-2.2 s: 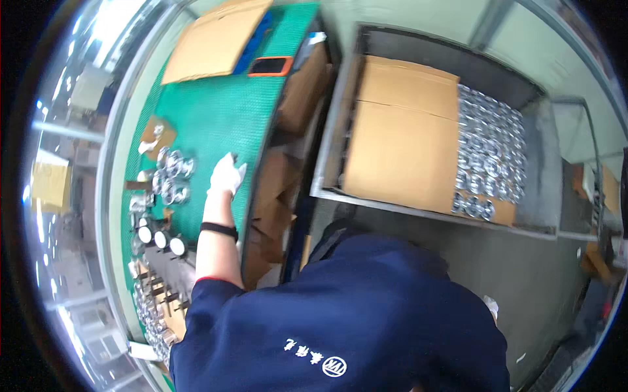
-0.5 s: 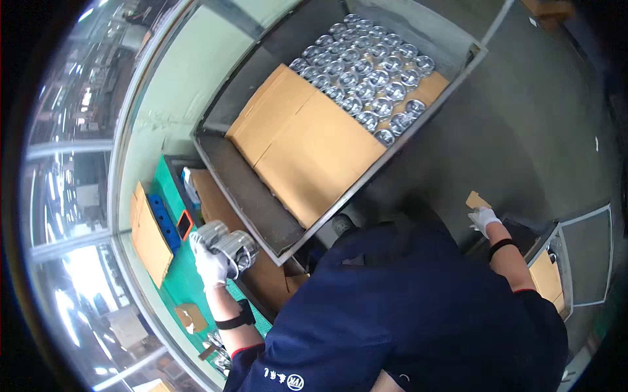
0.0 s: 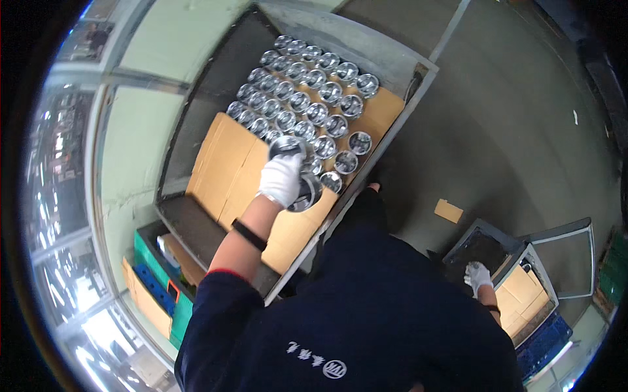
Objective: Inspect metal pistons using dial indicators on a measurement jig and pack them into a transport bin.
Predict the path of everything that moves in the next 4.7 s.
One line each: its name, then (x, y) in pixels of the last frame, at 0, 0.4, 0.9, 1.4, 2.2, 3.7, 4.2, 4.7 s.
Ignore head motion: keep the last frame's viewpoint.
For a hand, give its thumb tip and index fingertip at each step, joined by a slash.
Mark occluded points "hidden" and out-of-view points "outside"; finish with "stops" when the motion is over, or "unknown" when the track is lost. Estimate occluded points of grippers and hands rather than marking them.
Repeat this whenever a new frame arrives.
pair of metal pistons: (294, 173) (374, 109) (390, 105) hidden hidden hidden hidden hidden
creased cardboard sheet: (520, 299) (520, 299) (520, 299) (520, 299) (496, 301) (527, 176) (183, 215) (156, 278)
slotted cardboard sheet: hidden hidden hidden hidden (519, 326) (534, 367) (595, 324) (287, 98)
left hand: (295, 175)/(298, 160) (370, 124)/(376, 119) (383, 126)/(386, 121) (340, 145)/(342, 137) (449, 252)/(463, 240) (412, 271)/(423, 239) (167, 250)/(152, 241) (184, 314)/(175, 312)
right hand: (468, 265)/(467, 263) (464, 298)/(465, 295) (459, 311)/(451, 310) (431, 306)/(433, 292) (449, 320)/(446, 316) outside/(516, 390) unknown

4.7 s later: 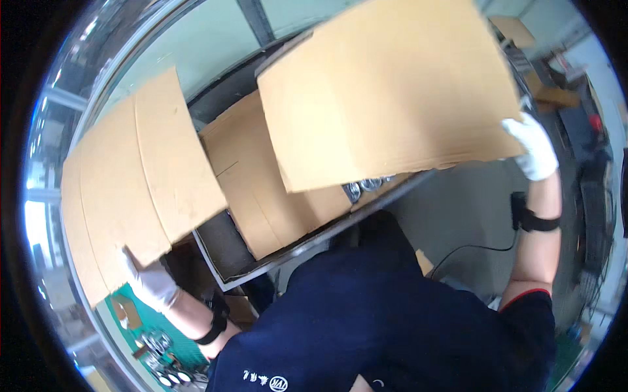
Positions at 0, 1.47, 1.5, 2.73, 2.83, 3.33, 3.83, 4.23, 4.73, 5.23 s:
creased cardboard sheet: (137, 186) (207, 150) (206, 152) (214, 148) (197, 147) (299, 117) (348, 95) (345, 91) (342, 91) (333, 88)
slotted cardboard sheet: (388, 96) (353, 117) (352, 118) (374, 145) (374, 145) (374, 145) (374, 145) (374, 145) (374, 145) hidden
left hand: (135, 256)/(124, 248) (164, 210)/(152, 208) (164, 213)/(152, 211) (189, 218)/(195, 218) (204, 219)/(205, 218) (236, 255)/(238, 253) (288, 262)/(290, 266) stops
right hand: (508, 122)/(498, 117) (399, 133)/(399, 142) (398, 133)/(399, 142) (330, 145)/(319, 156) (306, 173)/(295, 181) (383, 126)/(378, 120) (407, 96)/(415, 92) (403, 87)/(411, 85) (401, 89)/(410, 85) (362, 112)/(362, 94)

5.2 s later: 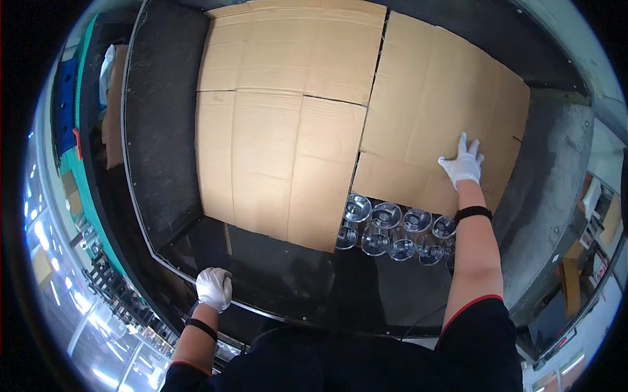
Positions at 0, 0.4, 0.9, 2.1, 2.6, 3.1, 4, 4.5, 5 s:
creased cardboard sheet: (442, 113) (447, 124) (411, 128) stops
worn cardboard sheet: hidden hidden hidden hidden hidden (65, 198) (82, 243) (189, 373) (391, 197)
plain cardboard sheet: (52, 113) (52, 113) (52, 113) (57, 177) (91, 171) (99, 174) (325, 319) (498, 343) outside
left hand: (227, 280)/(228, 279) (231, 277)/(231, 275) (125, 215)/(128, 202) (73, 234)/(71, 231) (78, 208)/(80, 203) (77, 201)/(76, 190) (76, 205)/(75, 187) (124, 225)/(124, 198) (327, 218)/(323, 209)
right hand: (441, 158)/(462, 135) (396, 163)/(400, 135) (414, 291)/(428, 277) (150, 247)/(166, 230) (108, 224)/(113, 206) (125, 245)/(120, 211) outside/(369, 383) (434, 386)/(441, 375) outside

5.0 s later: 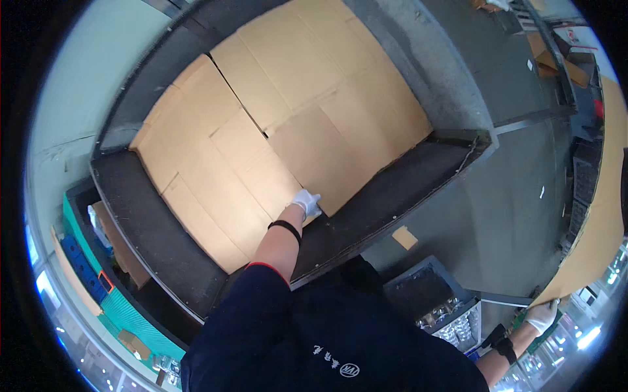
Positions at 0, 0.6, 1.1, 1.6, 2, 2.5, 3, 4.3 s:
worn cardboard sheet: (348, 137) (344, 135) (339, 133) (345, 159) (345, 159) (345, 159) (345, 159) hidden
plain cardboard sheet: (601, 206) (564, 139) (570, 125) (582, 117) (582, 105) (490, 120) (116, 312) hidden
left hand: (328, 202)/(322, 199) (315, 193)/(308, 200) (300, 154)/(290, 126) (268, 196)/(253, 179) (253, 299)/(236, 287) (285, 343)/(273, 338) (293, 365)/(284, 359) outside
right hand: (555, 304)/(553, 294) (563, 272)/(566, 265) (569, 265)/(568, 258) (573, 261)/(574, 249) (564, 222)/(561, 202) (576, 218)/(572, 177) outside outside

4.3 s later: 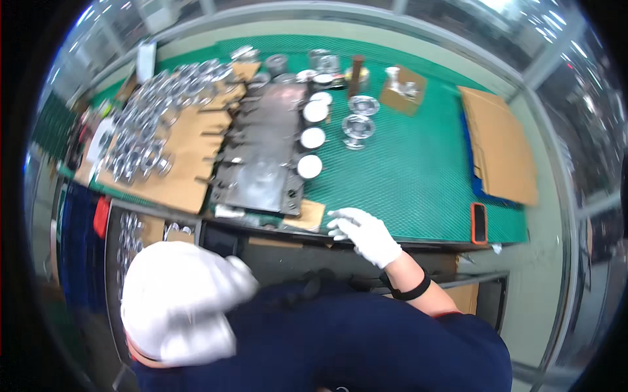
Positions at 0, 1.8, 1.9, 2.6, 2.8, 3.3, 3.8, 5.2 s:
metal piston: hidden (242, 174) (243, 172) (268, 160) (268, 159) (269, 158) (379, 141) (389, 117)
left hand: (219, 282)/(238, 264) (242, 196)/(247, 162) (246, 196)/(251, 161) (264, 180)/(265, 148) (266, 179)/(264, 147) (267, 177)/(263, 149) (252, 183)/(258, 162) (146, 165)/(142, 152)
right hand: (349, 219)/(341, 213) (245, 189)/(248, 147) (244, 186)/(248, 144) (272, 200)/(299, 187) (273, 200)/(300, 188) (269, 199)/(299, 187) (393, 158)/(390, 152) (436, 232)/(432, 228)

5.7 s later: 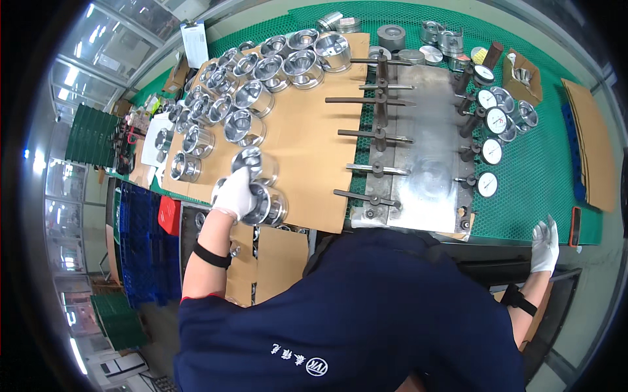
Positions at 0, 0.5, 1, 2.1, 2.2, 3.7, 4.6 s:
metal piston: (265, 204) (318, 201) (432, 194) (429, 171) (429, 171) (548, 129) (548, 129)
metal piston: (225, 193) (258, 169) (258, 169) (258, 169) (258, 169) (257, 160) (427, 197)
metal piston: (255, 165) (295, 140) stops
left hand: (252, 191)/(250, 175) (313, 200)/(283, 168) (410, 220)/(422, 176) (431, 197)/(438, 157) (431, 197)/(437, 157) (271, 166)/(253, 161) (407, 219)/(408, 182)
right hand: (556, 224)/(550, 215) (481, 180)/(467, 159) (427, 218)/(435, 157) (436, 219)/(448, 193) (435, 219)/(448, 193) (546, 150)/(542, 146) (425, 216)/(437, 162)

